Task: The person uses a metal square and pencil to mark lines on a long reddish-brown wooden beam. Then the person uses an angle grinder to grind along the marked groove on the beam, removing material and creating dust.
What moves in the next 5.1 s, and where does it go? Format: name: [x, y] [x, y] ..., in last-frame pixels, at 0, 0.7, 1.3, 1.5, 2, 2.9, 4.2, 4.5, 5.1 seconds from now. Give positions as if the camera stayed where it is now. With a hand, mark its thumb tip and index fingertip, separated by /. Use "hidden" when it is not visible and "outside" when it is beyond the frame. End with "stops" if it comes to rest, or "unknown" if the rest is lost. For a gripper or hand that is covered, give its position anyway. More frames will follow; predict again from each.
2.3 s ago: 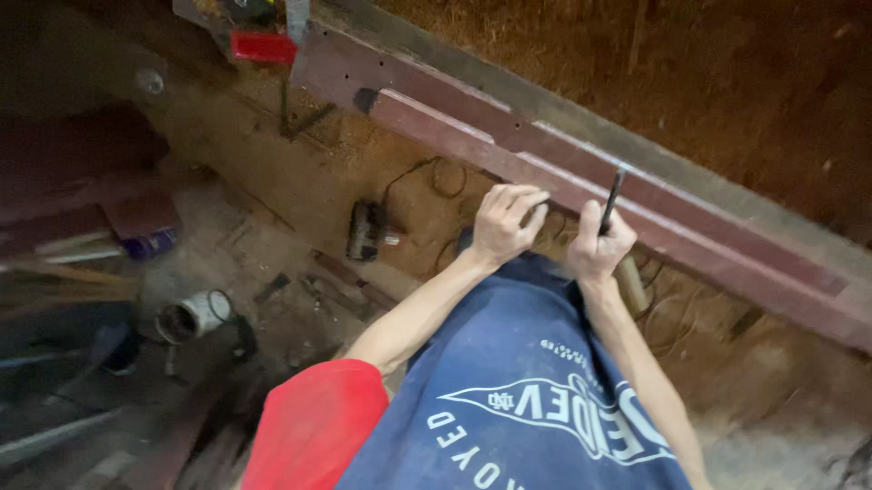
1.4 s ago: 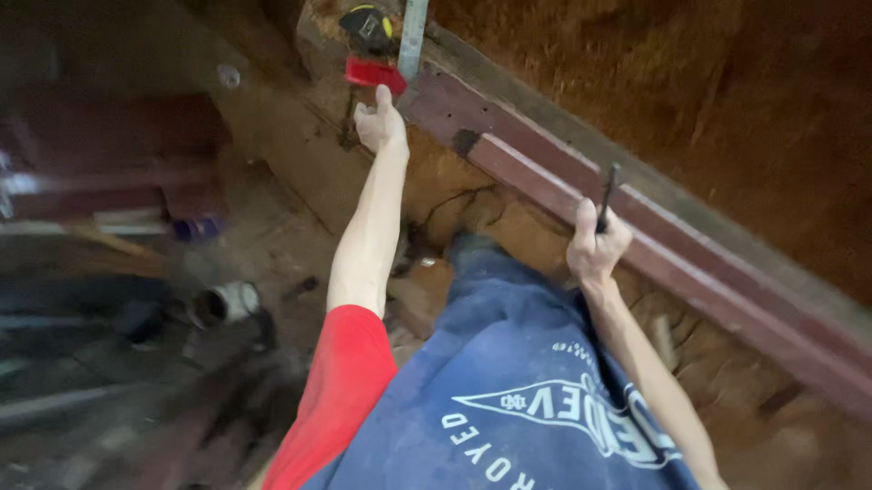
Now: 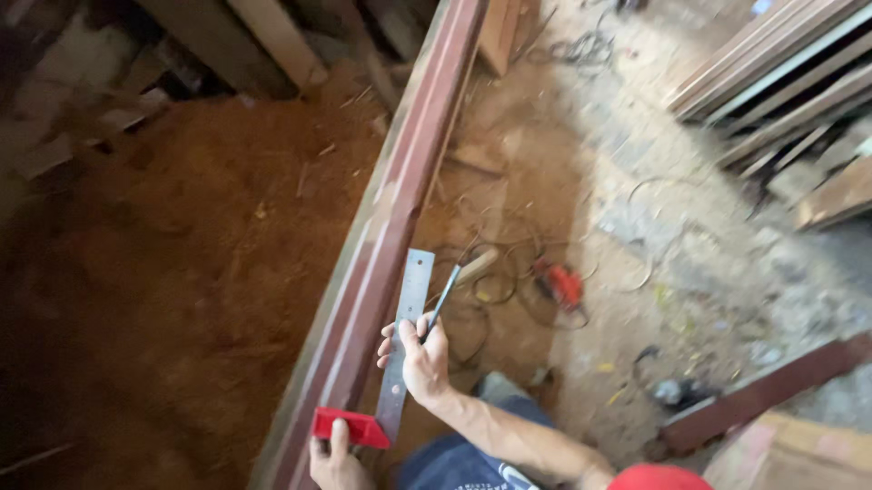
metal try square with red handle: [403, 351] [571, 201] [586, 20] outside outside outside outside outside outside
dark pencil: [441, 302] [639, 177] outside outside outside outside outside outside outside
long narrow reddish-brown wooden beam: [398, 218] [398, 218] [398, 218] [398, 218] [398, 218] [462, 2] [459, 33] [359, 307] [359, 307]
left hand: [340, 418]/[336, 413] [503, 204]/[497, 205] [531, 58]/[539, 65] [540, 35]/[544, 54] outside outside outside outside outside
right hand: [405, 321]/[420, 330] [597, 170]/[608, 180] outside/[591, 7] outside outside outside outside outside outside

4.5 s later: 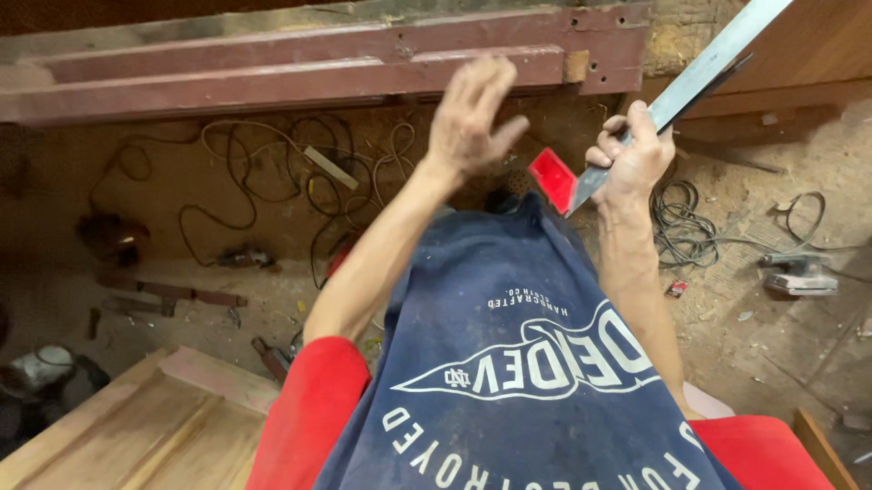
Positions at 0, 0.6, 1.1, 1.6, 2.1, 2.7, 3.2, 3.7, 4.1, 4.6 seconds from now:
metal try square with red handle: [657, 117] [458, 137] [366, 236] [317, 234] [251, 294] [152, 307] outside outside outside outside
dark pencil: [703, 93] [476, 128] [567, 46] [380, 133] [186, 214] [85, 282] outside outside outside outside
left hand: [520, 121]/[509, 66] [439, 197]/[431, 179] [390, 258]/[396, 257] [336, 250]/[346, 248] [261, 297]/[266, 299] [161, 310]/[164, 308] outside outside outside outside
right hand: [641, 104]/[641, 110] [442, 139]/[443, 135] [532, 76]/[549, 121] [383, 158]/[389, 176] [190, 238]/[201, 237] [104, 298]/[109, 296] outside outside outside outside

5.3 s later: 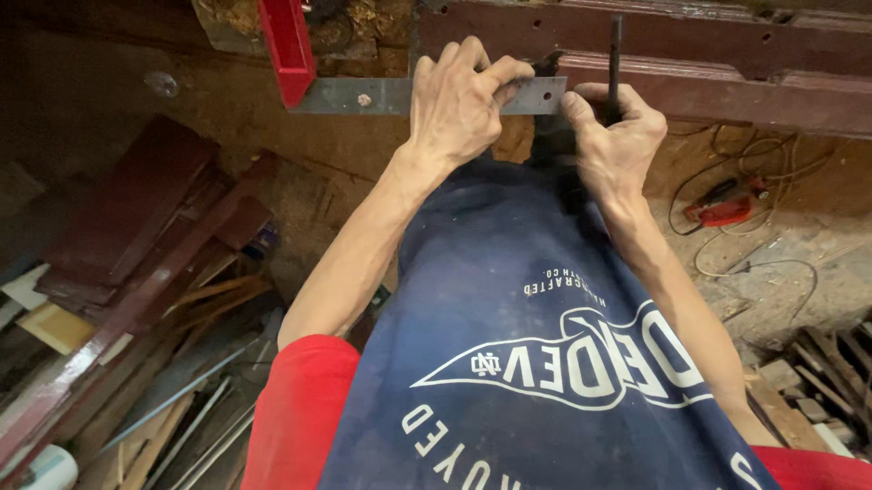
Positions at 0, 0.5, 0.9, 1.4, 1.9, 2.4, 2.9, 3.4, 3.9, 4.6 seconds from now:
metal try square with red handle: [402, 95] [397, 93] [401, 124] [404, 117] [407, 124] [485, 138] [529, 144] [508, 146] [473, 176] [415, 121]
dark pencil: [614, 65] [612, 70] [595, 113] [601, 92] [602, 94] [622, 119] [624, 72] [653, 45] [690, 66] [603, 106]
long narrow reddish-brown wooden beam: [763, 102] [763, 102] [763, 102] [763, 102] [763, 102] [763, 102] outside [869, 104] [859, 92] [810, 91]
left hand: [513, 85]/[527, 70] [510, 90]/[522, 76] [504, 117]/[520, 105] [505, 108]/[528, 88] [507, 111]/[528, 93] [562, 132]/[512, 94] [568, 127]/[544, 111] [545, 116]/[516, 101] [545, 139]/[499, 116] [535, 125]/[523, 76]
right hand: [571, 96]/[580, 90] [567, 102]/[577, 96] [555, 130]/[562, 124] [561, 116]/[565, 108] [563, 119]/[567, 109] [614, 118]/[649, 117] [623, 122]/[671, 66] [639, 74]/[676, 56] [660, 63]/[692, 56] [571, 104]/[589, 102]

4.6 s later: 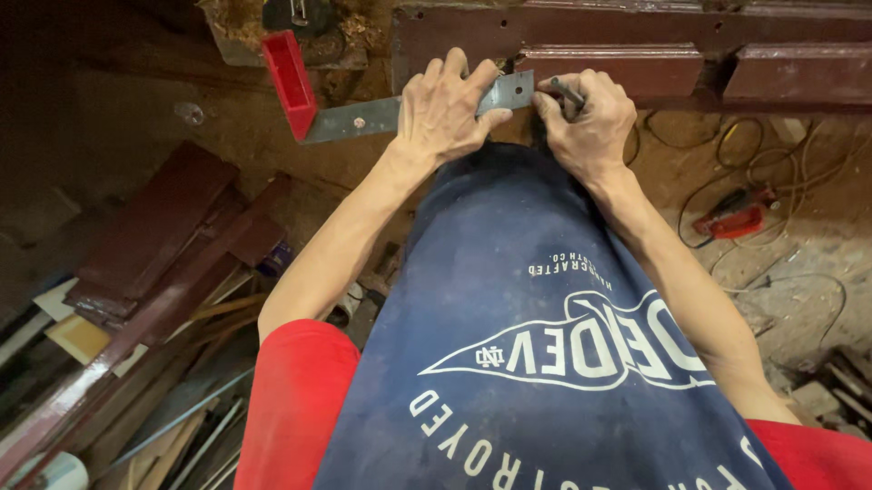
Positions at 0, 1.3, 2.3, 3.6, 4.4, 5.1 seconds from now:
metal try square with red handle: [395, 114] [389, 95] [387, 95] [500, 53] [527, 121] [535, 124]
dark pencil: [567, 93] [584, 114] [585, 108] outside outside outside
left hand: [507, 116]/[492, 70] [488, 87]/[506, 65] [488, 87]/[505, 65] [497, 132]/[485, 150] [653, 27]/[561, 74] [662, 4]/[560, 31]
right hand: [538, 93]/[552, 89] [543, 92]/[548, 79] [542, 88]/[544, 83] outside [584, 15]/outside [600, 0]/outside

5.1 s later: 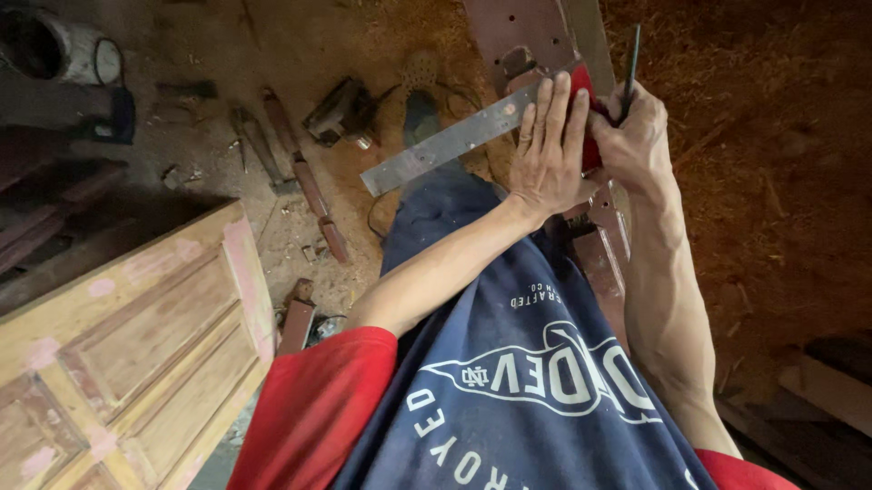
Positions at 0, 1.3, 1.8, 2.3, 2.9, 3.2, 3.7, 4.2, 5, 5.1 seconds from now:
metal try square with red handle: [484, 127] [482, 130] [483, 129] [476, 131] [482, 128] [485, 126] [486, 128] [683, 90] [688, 96] [646, 83]
dark pencil: [631, 72] [698, 50] [590, 53] [609, 28] [567, 41] [614, 18] [663, 35] [715, 196] [708, 250] [707, 225]
long narrow reddish-brown wooden beam: [606, 279] [606, 279] [606, 279] [606, 279] [606, 279] [606, 279] [606, 279] [655, 390] [658, 338] [659, 335]
left hand: [608, 158]/[576, 89] [618, 159]/[580, 92] [618, 159]/[579, 100] [620, 156]/[583, 94] [614, 168]/[577, 104] [616, 160]/[578, 96] [614, 163]/[577, 95] [552, 224]/[607, 188] [586, 181]/[606, 180] [580, 183]/[598, 185]
right hand: [595, 112]/[615, 118] [670, 52]/[635, 65] [554, 57]/[559, 57] [585, 48]/[580, 57] [543, 62]/[545, 60] [594, 28]/[595, 33] [649, 40]/[643, 46] [680, 174]/[708, 187] [668, 216]/[689, 238] [663, 196]/[688, 217]

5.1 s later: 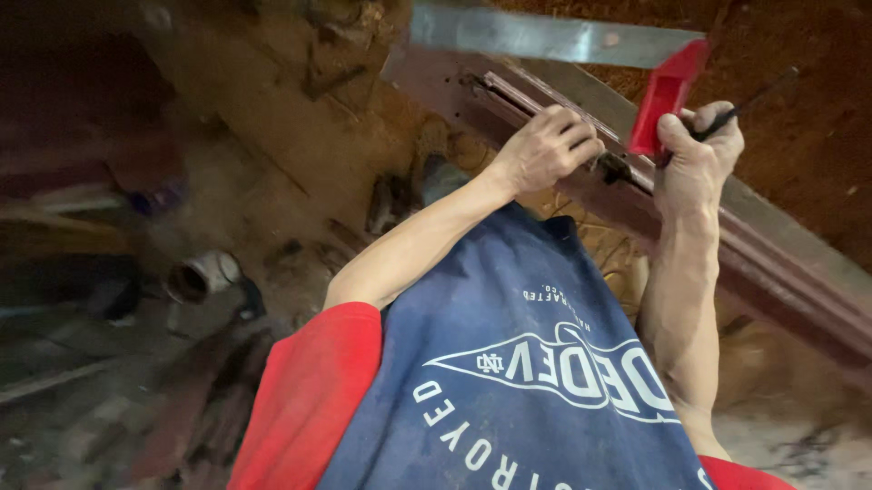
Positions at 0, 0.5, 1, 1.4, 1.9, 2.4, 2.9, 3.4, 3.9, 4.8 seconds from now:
metal try square with red handle: [579, 41] [481, 134] [492, 134] [479, 130] [469, 135] [478, 131] [502, 128] [499, 133] [494, 132] [478, 114]
dark pencil: [729, 114] [596, 33] [597, 29] [599, 30] [596, 32] [603, 32] [623, 28] [621, 27] [621, 30] [639, 23]
long narrow reddish-brown wooden beam: [749, 245] [649, 226] [654, 214] [658, 210] [663, 191] [658, 202] [642, 199] [627, 200] [629, 202] [645, 188]
left hand: [580, 153]/[596, 145] [576, 177]/[593, 161] [586, 152]/[605, 135] [618, 156]/[599, 147] [620, 152]/[569, 117] [631, 127]/[566, 54] [622, 105]/[572, 45] [595, 91]/[562, 43] [603, 100]/[563, 48] [601, 100]/[556, 65]
right hand: [665, 116]/[704, 119] [573, 82]/[594, 73] [573, 76]/[592, 65] [574, 79]/[600, 67] [570, 83]/[595, 76] [590, 76]/[595, 78] [600, 62]/[617, 67] [593, 67]/[615, 70] [599, 68]/[612, 71] [589, 68]/[622, 66]

